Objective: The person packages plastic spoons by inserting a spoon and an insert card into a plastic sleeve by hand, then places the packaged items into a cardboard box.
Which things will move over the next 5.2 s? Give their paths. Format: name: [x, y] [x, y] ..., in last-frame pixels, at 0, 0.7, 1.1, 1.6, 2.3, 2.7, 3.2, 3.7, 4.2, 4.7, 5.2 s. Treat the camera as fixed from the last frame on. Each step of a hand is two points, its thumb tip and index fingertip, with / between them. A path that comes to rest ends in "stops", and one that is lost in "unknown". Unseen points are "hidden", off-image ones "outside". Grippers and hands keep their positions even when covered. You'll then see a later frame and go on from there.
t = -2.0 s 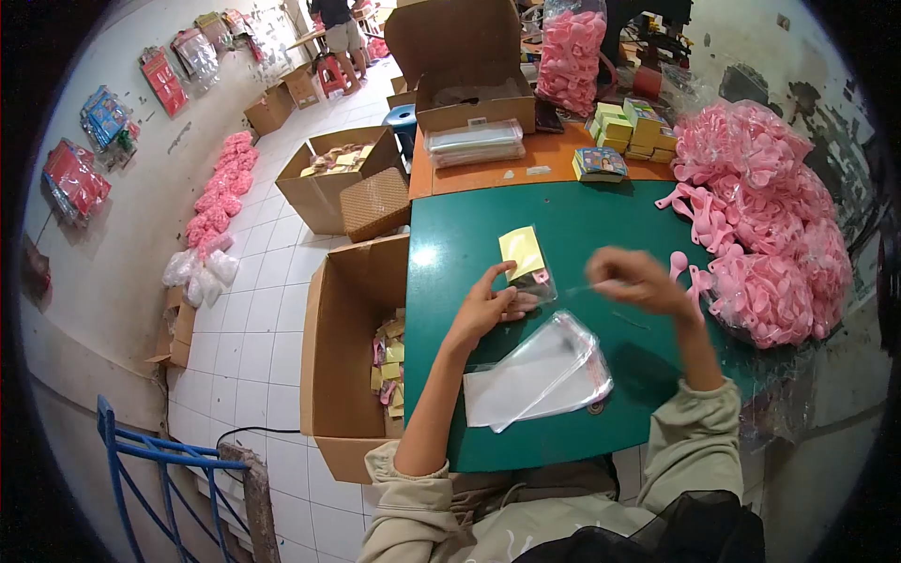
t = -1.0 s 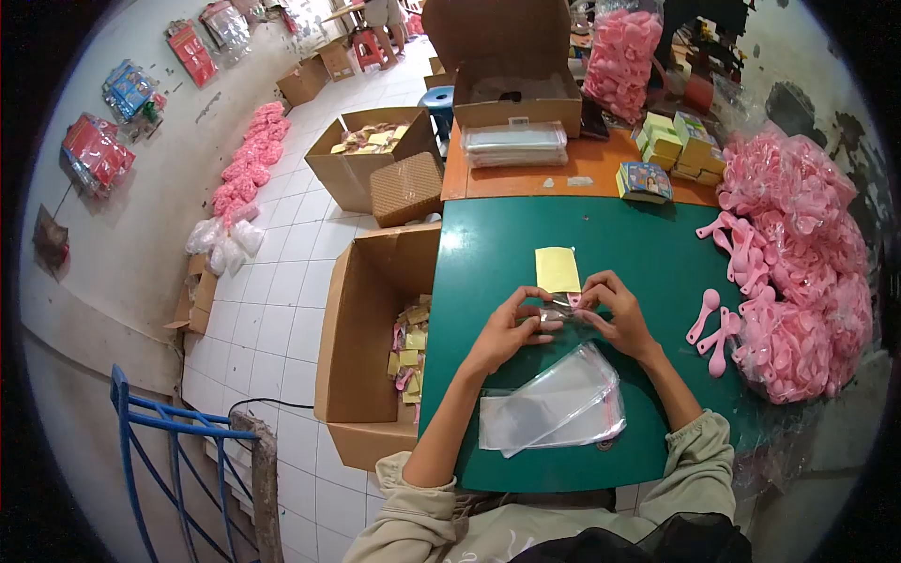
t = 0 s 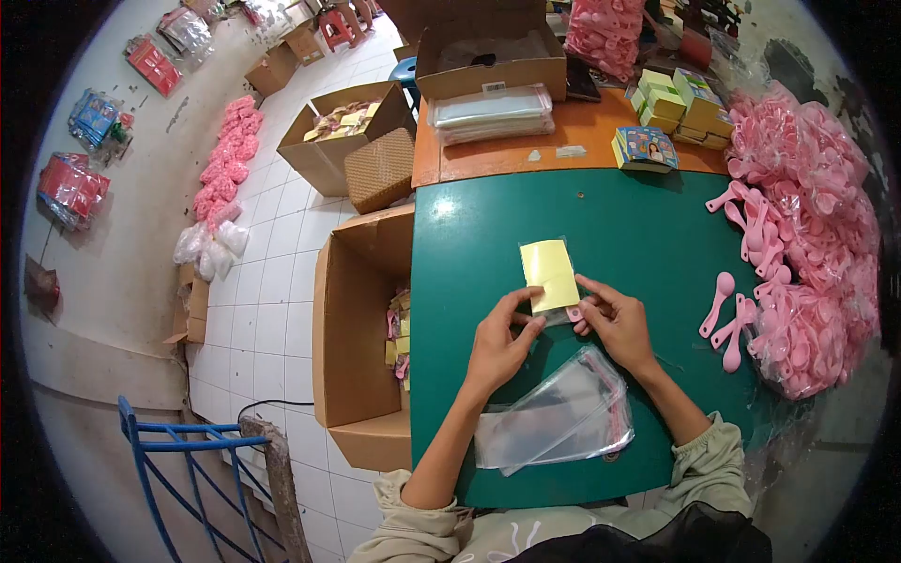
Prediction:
pink plastic spoon: [718, 303] [705, 286] [633, 282] [620, 331] [615, 337] [625, 324] [611, 341] [614, 343] [610, 330] [528, 308] [526, 322]
clear plastic sleeve: hidden [564, 410] [562, 412] [548, 413] [551, 388] [555, 383] [558, 384] [560, 386] [587, 355] [545, 279] [549, 298]
printed insert card with yellow back: hidden hidden hidden hidden hidden hidden hidden hidden [662, 151] [644, 143] [636, 190]
left hand: [543, 319]/[536, 295] [565, 378]/[551, 356] [570, 382]/[570, 353] [567, 370]/[564, 357] [564, 353]/[553, 353] [566, 354]/[554, 336] [567, 358]/[560, 336] [571, 360]/[566, 336] [582, 330]/[590, 340] [532, 250]/[554, 255] [546, 266]/[564, 274]
right hand: [583, 304]/[576, 280] [710, 310]/[721, 299] [665, 286]/[664, 270] [646, 298]/[646, 288] [641, 315]/[652, 301] [657, 309]/[672, 293] [641, 328]/[659, 308] [643, 329]/[662, 309] [648, 315]/[652, 295] [667, 142]/[679, 140] [668, 185]/[663, 181]

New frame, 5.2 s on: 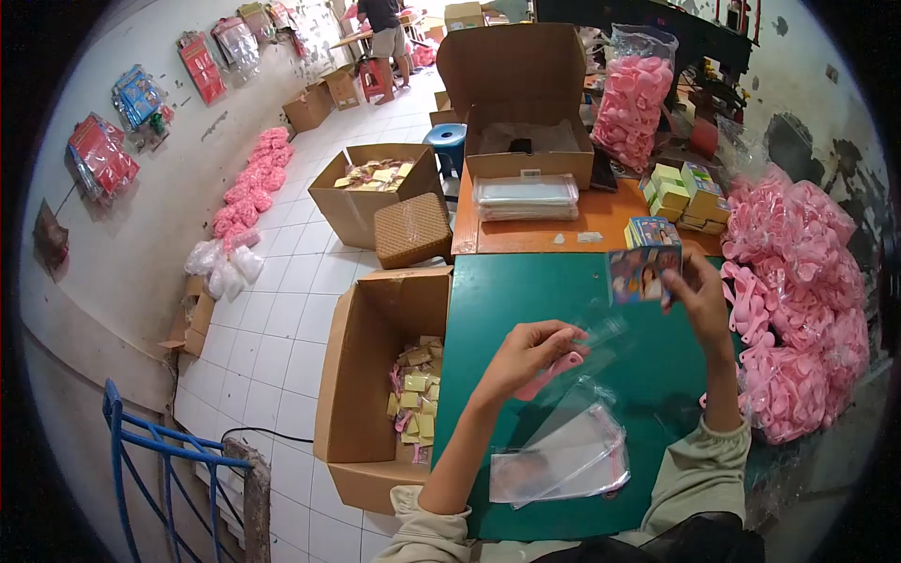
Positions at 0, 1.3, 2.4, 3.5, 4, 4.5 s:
pink plastic spoon: [552, 373] [592, 409] hidden [570, 412] [572, 397] [571, 401]
clear plastic sleeve: [574, 353] [598, 398] [560, 391] [558, 389] [556, 383] [552, 375]
printed insert card with yellow back: [643, 274] [605, 392] [558, 379] [559, 376] [554, 367] [551, 367]
left hand: [572, 330]/[584, 337] [564, 413]/[573, 363] [554, 433]/[549, 392] [543, 424]/[556, 413] [540, 422]/[543, 401] [543, 414]/[533, 406]
right hand: [668, 271]/[664, 268] [633, 399]/[643, 393] [569, 457]/[570, 440] [810, 353]/[815, 336] [580, 407]/[587, 403] [579, 393]/[586, 394]

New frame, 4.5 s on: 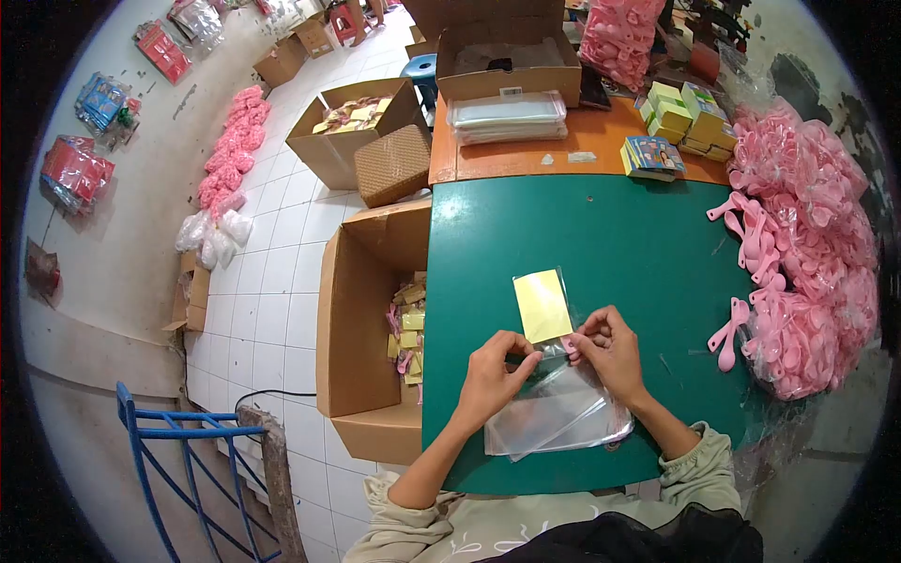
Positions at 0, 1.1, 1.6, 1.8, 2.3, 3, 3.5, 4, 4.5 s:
pink plastic spoon: [729, 338] [718, 302] [628, 301] [626, 303] [620, 307] [604, 328] [596, 336] [535, 359] [535, 355]
clear plastic sleeve: hidden [565, 383] [564, 391] [564, 391] [557, 379] [560, 379] [576, 360] [553, 330] [555, 325]
left hand: [537, 358]/[526, 348] [578, 356]/[573, 317] [580, 342]/[569, 311] [578, 377]/[570, 346] [563, 339]/[555, 318] [571, 341]/[563, 313] [579, 335]/[582, 344] [547, 300]/[563, 310] [546, 300]/[563, 305]
right hand: [576, 333]/[584, 334] [735, 269]/[735, 257] [665, 285]/[664, 277] unknown

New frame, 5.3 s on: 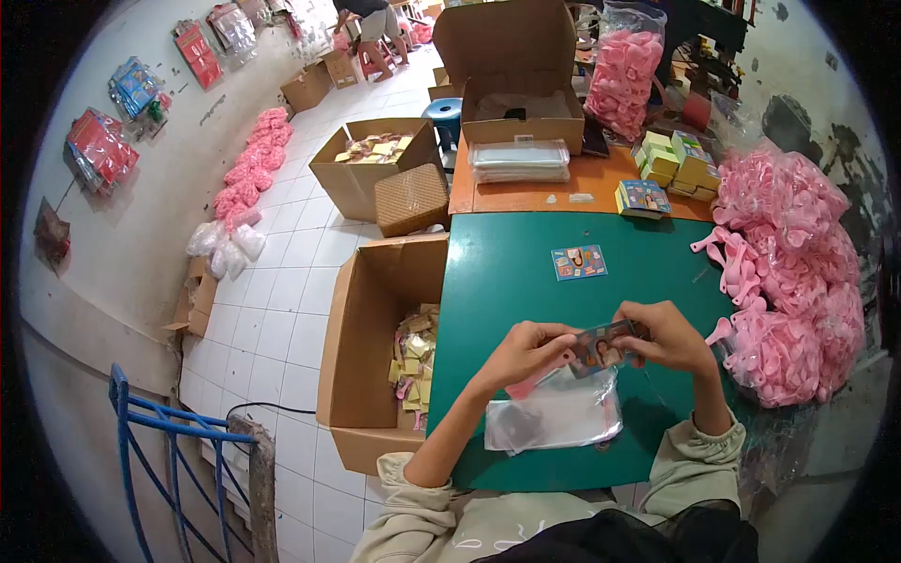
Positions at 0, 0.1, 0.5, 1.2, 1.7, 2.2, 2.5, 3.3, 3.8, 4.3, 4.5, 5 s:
pink plastic spoon: [535, 379] [538, 388] [543, 394] [535, 393] [556, 376] [564, 373] [578, 352] [562, 367] [552, 376] [562, 397] [567, 399] [564, 410]
clear plastic sleeve: [566, 363] [568, 373] [559, 387] [556, 385] [567, 363] [567, 361] [560, 330] [547, 343] [541, 357] [548, 380] [552, 385] [545, 380]
printed insert card with yellow back: [602, 348] [591, 362] [569, 388] [561, 381] [567, 358] [559, 353] [551, 312] [545, 329] [543, 337] [547, 362] [549, 365] [545, 371]
left hand: [574, 339]/[581, 334] [581, 350]/[589, 328] [574, 365]/[582, 327] [570, 361]/[574, 330] [537, 367]/[536, 310] [535, 368]/[527, 307] [538, 362]/[526, 330] [538, 379]/[541, 342] [525, 390]/[542, 378] [530, 411]/[543, 400] [528, 422]/[533, 405] [534, 423]/[529, 419]
right hand: [615, 343]/[621, 335] [604, 359]/[613, 346] [596, 374]/[591, 368] [592, 367]/[587, 361] [595, 357]/[614, 355] [593, 368]/[600, 365] [573, 363]/[571, 334] [544, 410]/[549, 399] [800, 337]/[798, 327] [572, 412]/[570, 394] [575, 414]/[575, 405] [571, 409]/[575, 406]

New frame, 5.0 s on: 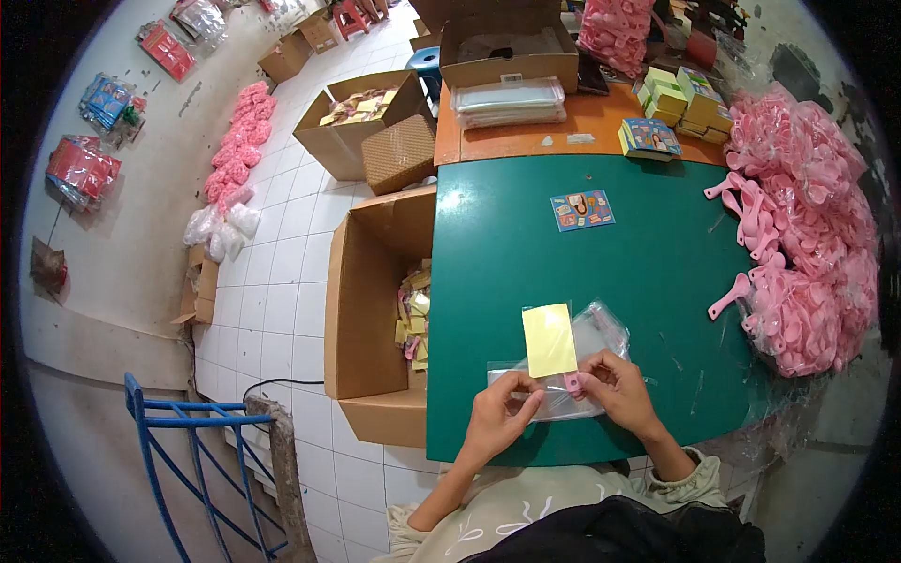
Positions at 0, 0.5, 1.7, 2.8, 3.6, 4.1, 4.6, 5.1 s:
pink plastic spoon: hidden hidden hidden hidden hidden [685, 221] [613, 313] [611, 273]
clear plastic sleeve: hidden hidden [571, 363] [574, 362] [568, 366] [568, 350] [562, 342] [563, 339]
bunch of loose pink spoons: [753, 214] [753, 214] [753, 214] [753, 214] [737, 230] [740, 246] stops
left hand: [539, 396]/[534, 391] [534, 394]/[527, 373] [626, 443]/[648, 412] [572, 385]/[567, 368] [585, 346]/[595, 310] [576, 314]/[572, 310] [565, 305]/[565, 300] [564, 301]/[561, 287]
right hand: [580, 380]/[584, 375] [575, 377]/[571, 355] [594, 438]/[590, 419] [854, 320]/[859, 308] [711, 211]/[716, 202] [683, 227]/[675, 219] [620, 322]/[619, 312] [628, 263]/[636, 237]

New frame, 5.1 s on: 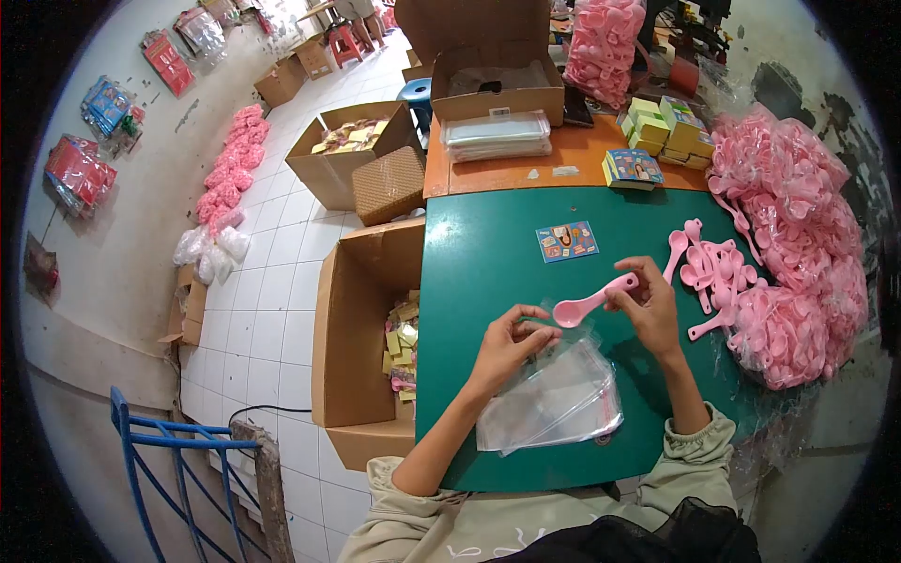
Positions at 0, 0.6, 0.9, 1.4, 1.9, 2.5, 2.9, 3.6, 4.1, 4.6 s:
printed insert card with yellow back: [566, 241] [566, 241] [566, 241] [566, 241] [565, 251] [601, 214] [582, 250] [575, 288] [577, 313] [571, 276]
pink plastic spoon: [594, 301] [586, 312] [573, 334] [534, 332] [488, 283] [521, 309] [512, 308] [524, 319] [544, 336] [567, 295]
clear plastic sleeve: [549, 366] [549, 364] [555, 356] [542, 312] [502, 254] [546, 290] [537, 283] [549, 302] [564, 322] [578, 282]
left hand: [549, 329]/[546, 316] [552, 332]/[553, 315] [560, 332]/[565, 313] [539, 276]/[561, 287] [478, 223]/[505, 229] [537, 256]/[555, 268] [527, 254]/[543, 269] [549, 279]/[552, 286] [576, 299]/[576, 268] [537, 295]/[542, 284]
right hand: [611, 291]/[619, 265] [601, 300]/[623, 278] [584, 317]/[603, 290] [569, 294]/[561, 275] [562, 266]/[559, 240] [623, 205]/[632, 201] [605, 238]/[605, 224] [598, 277]/[594, 264] [600, 313]/[594, 299] [598, 280]/[604, 279]

